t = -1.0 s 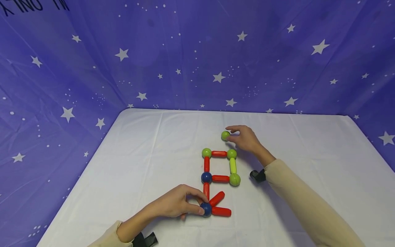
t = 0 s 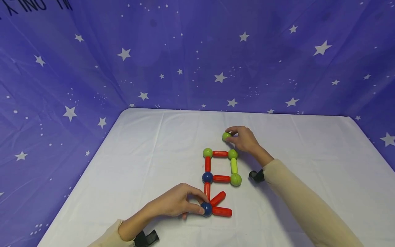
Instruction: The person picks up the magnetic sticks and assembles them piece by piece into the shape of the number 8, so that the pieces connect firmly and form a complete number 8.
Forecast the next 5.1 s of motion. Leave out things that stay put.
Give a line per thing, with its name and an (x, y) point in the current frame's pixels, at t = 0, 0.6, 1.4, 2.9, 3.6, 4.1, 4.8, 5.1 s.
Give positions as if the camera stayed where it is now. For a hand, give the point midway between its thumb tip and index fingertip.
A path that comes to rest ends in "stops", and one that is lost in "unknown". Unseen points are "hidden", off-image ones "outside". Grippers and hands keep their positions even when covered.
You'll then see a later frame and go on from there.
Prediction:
green magnetic ball: (226, 137) (231, 139) (237, 165) (238, 209) (239, 212) (239, 212) stops
right hand: (226, 136) (230, 140) (237, 166) (237, 212) (237, 214) (236, 213) (220, 197) (216, 197)

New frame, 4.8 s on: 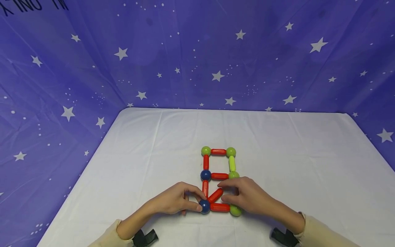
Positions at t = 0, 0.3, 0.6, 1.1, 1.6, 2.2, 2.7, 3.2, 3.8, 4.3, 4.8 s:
red magnetic stick: (215, 196) (216, 196) (216, 196) (216, 197) (217, 197) (231, 188) (239, 185) (253, 181) (251, 180) (247, 182) (242, 189)
right hand: (218, 195) (214, 195) (215, 196) (216, 198) (218, 198) (232, 190) (240, 189) (254, 184) (252, 182) (249, 185) (241, 193)

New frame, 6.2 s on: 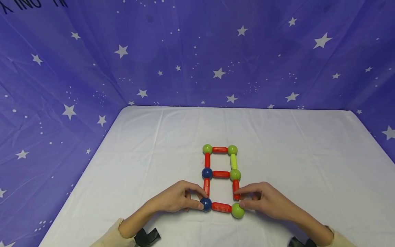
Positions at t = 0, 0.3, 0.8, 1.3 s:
right hand: (236, 201) (235, 207) (235, 211) (236, 207)

